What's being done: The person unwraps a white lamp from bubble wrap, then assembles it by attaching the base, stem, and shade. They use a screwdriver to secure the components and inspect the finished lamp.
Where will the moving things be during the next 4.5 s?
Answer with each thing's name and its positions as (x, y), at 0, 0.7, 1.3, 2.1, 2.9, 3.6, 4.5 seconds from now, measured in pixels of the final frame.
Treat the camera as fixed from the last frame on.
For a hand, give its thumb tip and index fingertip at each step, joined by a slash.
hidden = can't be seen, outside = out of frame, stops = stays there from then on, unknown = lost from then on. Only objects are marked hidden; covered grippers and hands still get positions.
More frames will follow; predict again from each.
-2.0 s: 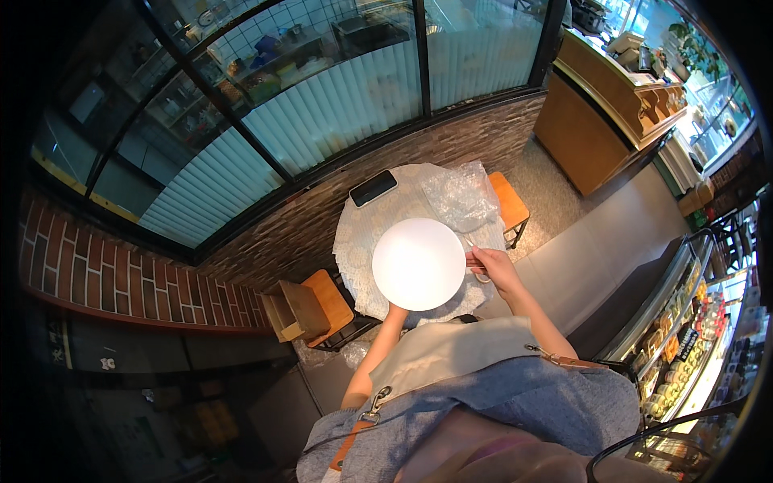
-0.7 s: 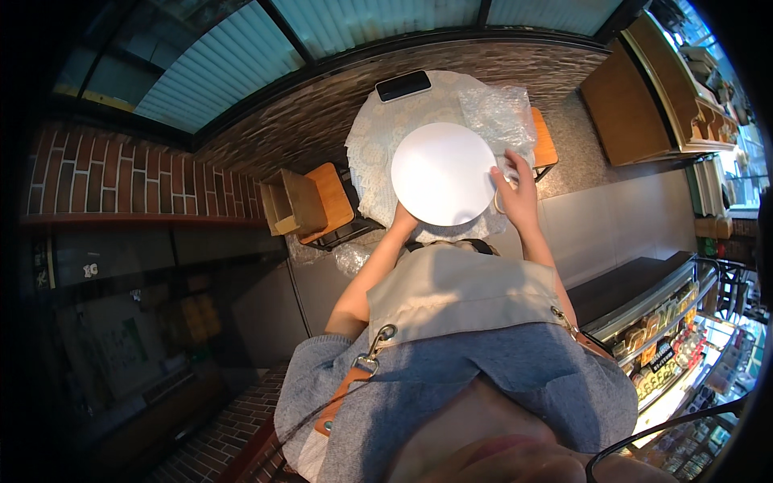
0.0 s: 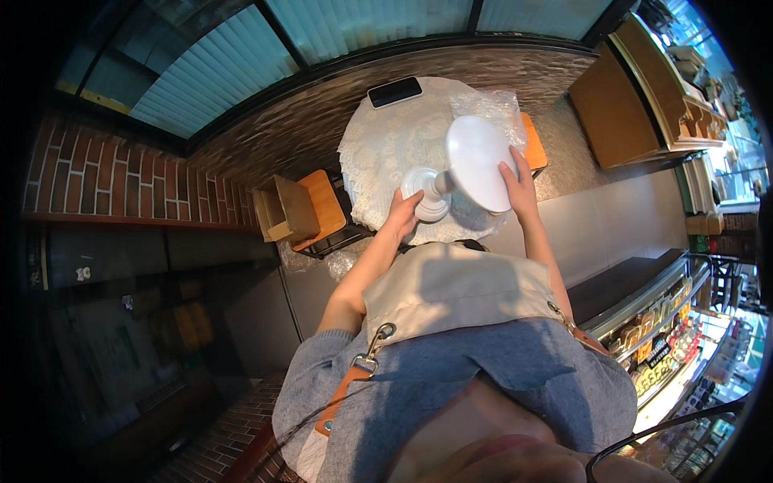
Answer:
white pedestal stand with round top (lamp): (457, 178) (455, 135) (441, 138) (445, 125) (458, 142) (447, 111) (414, 86)
left hand: (420, 191)/(414, 184) (398, 136)/(385, 143) (375, 147)/(364, 143) (372, 134)/(357, 137) (378, 144)/(360, 149) (380, 136)/(361, 141) (348, 112)/(333, 117)
right hand: (501, 165)/(512, 149) (556, 197)/(534, 166) (530, 168)/(508, 169) (531, 135)/(506, 136) (563, 121)/(536, 124) (499, 163)/(489, 176) (696, 242)/(701, 237)

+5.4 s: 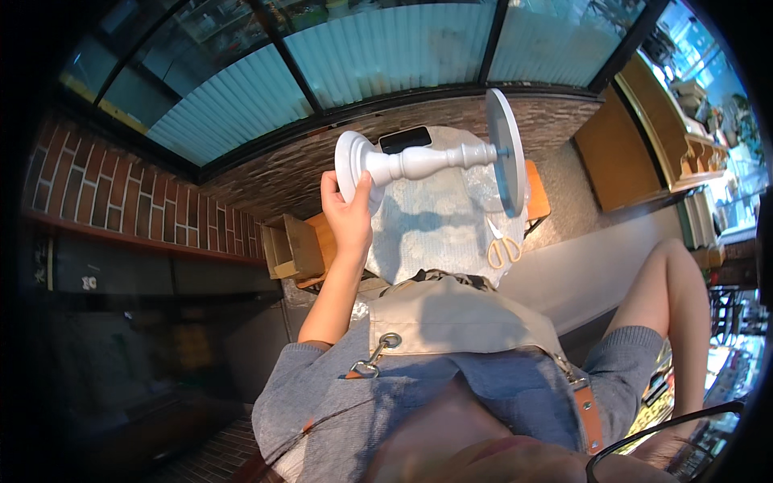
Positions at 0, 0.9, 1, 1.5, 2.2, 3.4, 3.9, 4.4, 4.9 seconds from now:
white pedestal stand with round top (lamp): (430, 161) (436, 162) (435, 156) (463, 189) (514, 222) (450, 172) (458, 191) (456, 183) (449, 174)
left hand: (366, 172)/(354, 176) (358, 184)/(343, 188) (360, 186)/(345, 192) (409, 213)/(398, 210) (466, 276)/(497, 253) (367, 188)/(353, 191) (382, 192)/(369, 194) (386, 192)/(376, 198) (390, 185)/(380, 197)
right hand: (632, 342)/(638, 292) (523, 170)/(513, 186) (508, 198)/(504, 215) (570, 176)/(557, 143) (541, 200)/(508, 194) (532, 181)/(513, 201) (552, 186)/(534, 180) (522, 175)/(514, 181) (528, 207)/(523, 186)

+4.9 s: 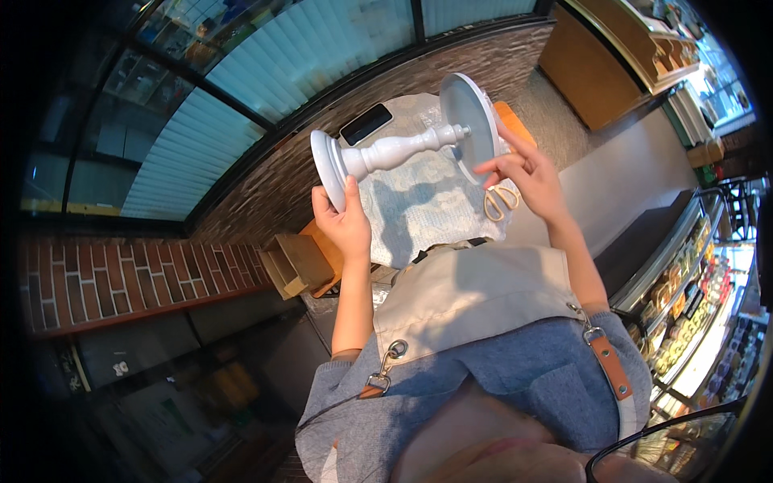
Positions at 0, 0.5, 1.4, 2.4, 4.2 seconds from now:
white pedestal stand with round top (lamp): (406, 147) (426, 167) (416, 144) (425, 151) (462, 189)
left hand: (350, 178)/(346, 193) (347, 189)/(336, 187) (353, 177)/(342, 168) (349, 192)/(343, 201) (367, 212)/(361, 200)
right hand: (501, 154)/(490, 133) (504, 59)/(499, 88) (505, 177)/(504, 119) (512, 121)/(505, 130) (563, 104)/(546, 135)

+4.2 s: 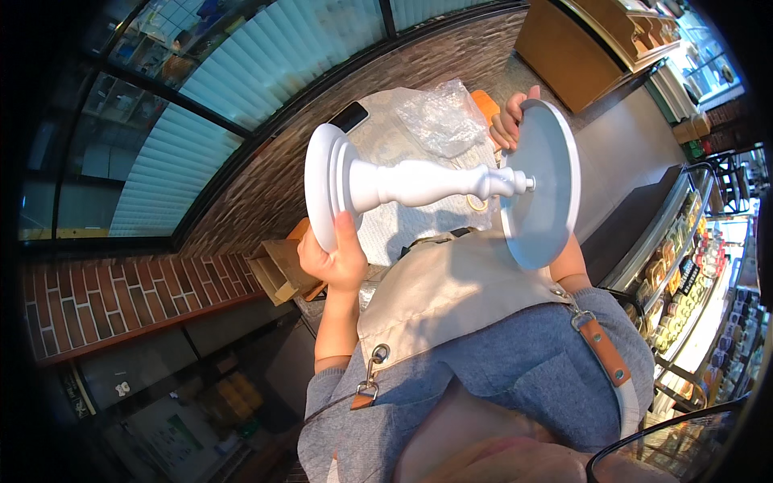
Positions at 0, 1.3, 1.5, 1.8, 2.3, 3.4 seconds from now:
white pedestal stand with round top (lamp): (437, 182) (416, 147) (417, 139) (422, 132) (430, 105) (396, 170)
left hand: (341, 214)/(336, 202) (326, 158)/(336, 150) (333, 162)/(343, 156) (360, 162)/(366, 156) (395, 151)/(417, 146) (355, 179)/(359, 167)
right hand: (538, 89)/(522, 121) (519, 92)/(496, 95) (506, 80)/(490, 92) (496, 67)/(491, 78) (550, 26)/(507, 8) (394, 189)/(387, 172)

